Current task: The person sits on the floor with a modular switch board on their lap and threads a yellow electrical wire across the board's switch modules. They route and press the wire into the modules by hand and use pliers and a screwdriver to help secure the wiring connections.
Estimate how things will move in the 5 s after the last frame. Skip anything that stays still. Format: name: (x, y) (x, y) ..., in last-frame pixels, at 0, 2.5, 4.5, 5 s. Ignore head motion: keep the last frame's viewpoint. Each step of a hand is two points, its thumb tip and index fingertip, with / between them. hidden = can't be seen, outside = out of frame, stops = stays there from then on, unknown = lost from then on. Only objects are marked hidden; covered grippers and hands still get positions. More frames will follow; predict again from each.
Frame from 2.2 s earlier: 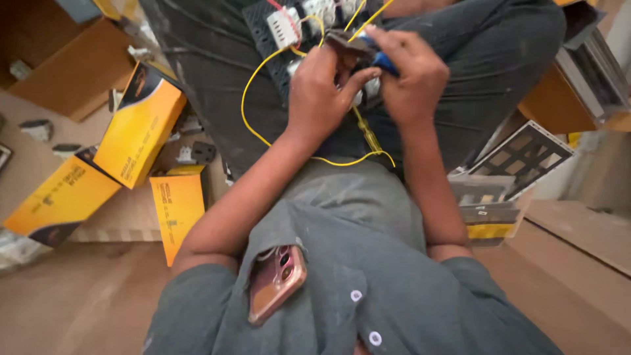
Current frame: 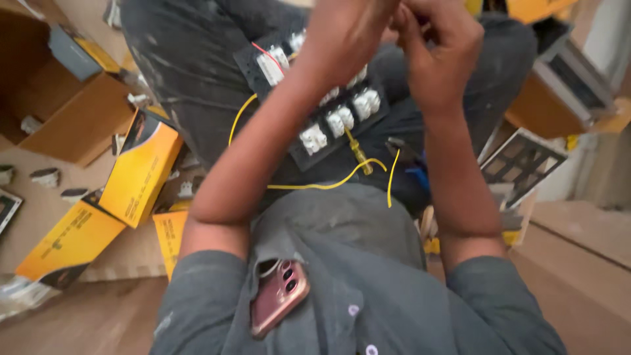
right hand: (400, 10)/(405, 11) (397, 83)/(403, 89) (405, 76)/(408, 79) (410, 67)/(407, 89)

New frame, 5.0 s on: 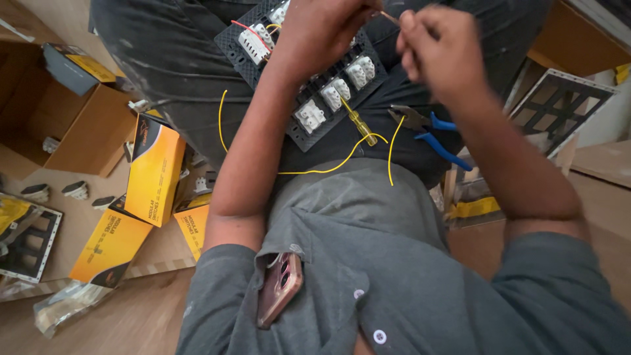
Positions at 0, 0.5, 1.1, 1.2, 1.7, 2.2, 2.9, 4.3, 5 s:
yellow wire with stripped copper end: (388, 17) (390, 17) (393, 21) (393, 26) (392, 24) (394, 28) (393, 28) (446, 50) (467, 75)
left hand: (369, 17)/(371, 9) (367, 20)/(374, 8) (368, 18)/(370, 10) (369, 17)/(369, 9) (370, 18)/(372, 13) (369, 22)/(375, 18) (373, 24)/(370, 18) (410, 54)/(417, 41) (443, 73)/(453, 61)
right hand: (404, 16)/(405, 43) (408, 25)/(412, 29) (411, 34)/(419, 34) (401, 47)/(406, 47) (411, 34)/(420, 31) (419, 41)/(423, 40) (411, 34)/(418, 32) (488, 49)/(481, 89) (475, 83)/(490, 67)

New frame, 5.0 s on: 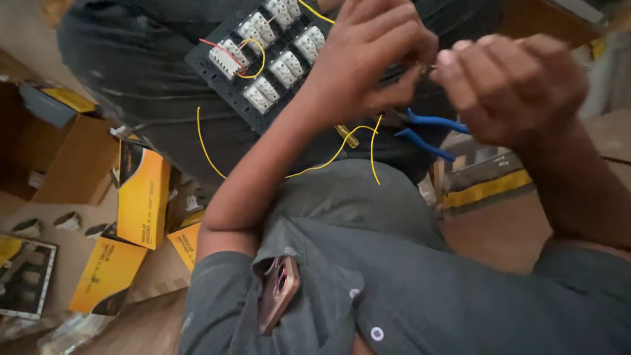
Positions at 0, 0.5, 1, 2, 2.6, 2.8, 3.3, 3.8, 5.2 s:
yellow wire with stripped copper end: (432, 67) (434, 73) (438, 71) (419, 19) (442, 41) (447, 51) (313, 11) (386, 36) (375, 26)
left hand: (409, 68)/(416, 55) (410, 74)/(424, 55) (418, 72)/(430, 54) (391, 38)/(402, 5) (432, 43)/(434, 29) (433, 47)/(436, 38) (427, 44)/(428, 29) (329, 36)/(340, 27) (344, 25)/(337, 18)
right hand: (440, 74)/(452, 58) (459, 79)/(473, 65) (429, 98)/(463, 49) (488, 26)/(491, 63) (453, 43)/(460, 20) (451, 53)/(481, 37) (459, 67)/(459, 32) (465, 57)/(480, 36) (425, 40)/(449, 11)

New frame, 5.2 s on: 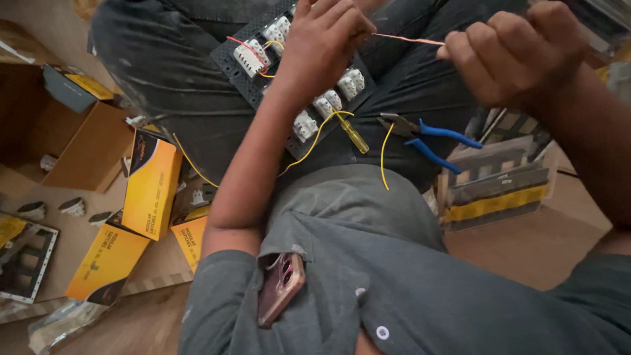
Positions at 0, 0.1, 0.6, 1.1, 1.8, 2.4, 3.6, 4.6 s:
yellow wire with stripped copper end: (396, 37) (396, 34) (396, 34) (397, 37) (386, 32) (383, 21) (385, 32) (407, 44)
left hand: (365, 35)/(360, 28) (360, 31)/(362, 22) (347, 35)/(363, 30) (348, 43)/(364, 41) (357, 24)/(358, 8) (353, 22)/(359, 19) (355, 26)/(361, 21) (384, 40)/(380, 28)
right hand: (444, 53)/(469, 28) (452, 37)/(474, 40) (442, 47)/(445, 24) (435, 43)/(436, 18) (428, 39)/(427, 37) (413, 25)/(424, 16) (423, 47)/(429, 31) (433, 49)/(435, 71)

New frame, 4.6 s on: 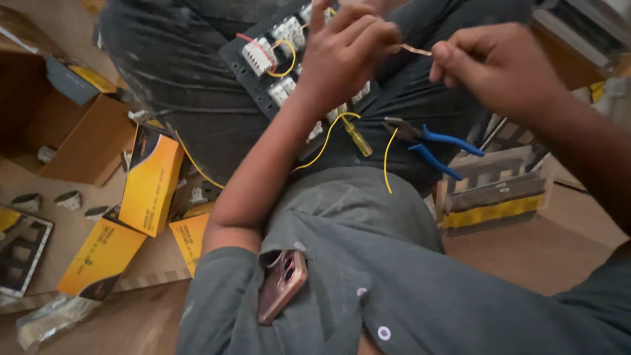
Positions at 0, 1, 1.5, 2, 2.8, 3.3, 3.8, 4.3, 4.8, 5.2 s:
yellow wire with stripped copper end: (414, 50) (434, 57) (439, 63) (435, 58) (458, 50) (474, 55) (422, 37) (408, 18) (389, 28) (413, 35)
left hand: (392, 46)/(389, 34) (414, 53)/(414, 49) (415, 66)/(423, 58) (423, 69)/(424, 59) (433, 54)/(437, 39) (437, 58)/(440, 44) (361, 33)/(372, 27) (351, 21)/(352, 12) (361, 28)/(364, 27) (360, 24)/(362, 25)
right hand: (440, 56)/(441, 78) (441, 73)/(446, 55) (447, 62)/(452, 73) (440, 81)/(458, 65) (472, 55)/(476, 48) (493, 63)/(492, 47) (496, 56)/(546, 52) outside/(561, 38) (404, 28)/outside (473, 43)/(479, 54)

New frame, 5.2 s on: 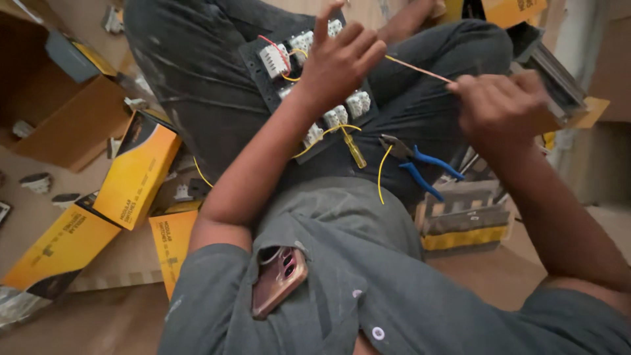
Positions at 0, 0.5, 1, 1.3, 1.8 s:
right hand: (462, 81)/(466, 90) (507, 111)/(484, 126) (465, 104)/(482, 94) (477, 105)/(487, 104) (480, 99)/(475, 127)

